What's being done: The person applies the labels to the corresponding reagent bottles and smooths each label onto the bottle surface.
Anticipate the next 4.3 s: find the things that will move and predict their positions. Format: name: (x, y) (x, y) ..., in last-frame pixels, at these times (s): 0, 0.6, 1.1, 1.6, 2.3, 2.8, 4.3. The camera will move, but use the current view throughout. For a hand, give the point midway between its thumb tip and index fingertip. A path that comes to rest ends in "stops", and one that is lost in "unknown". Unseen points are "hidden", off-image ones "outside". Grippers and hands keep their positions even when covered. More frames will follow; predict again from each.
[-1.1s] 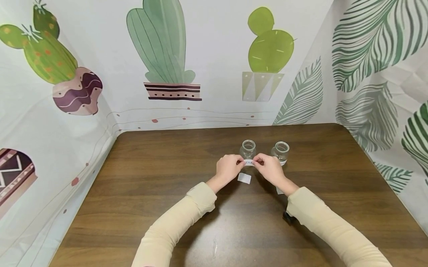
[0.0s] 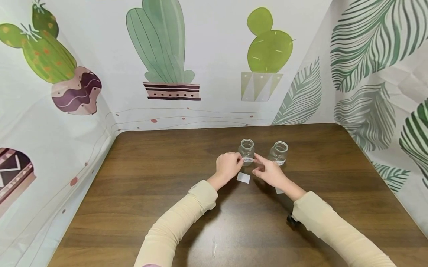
left hand: (243, 160) (237, 157) (244, 149) (244, 152) stops
right hand: (255, 163) (256, 160) (251, 154) stops

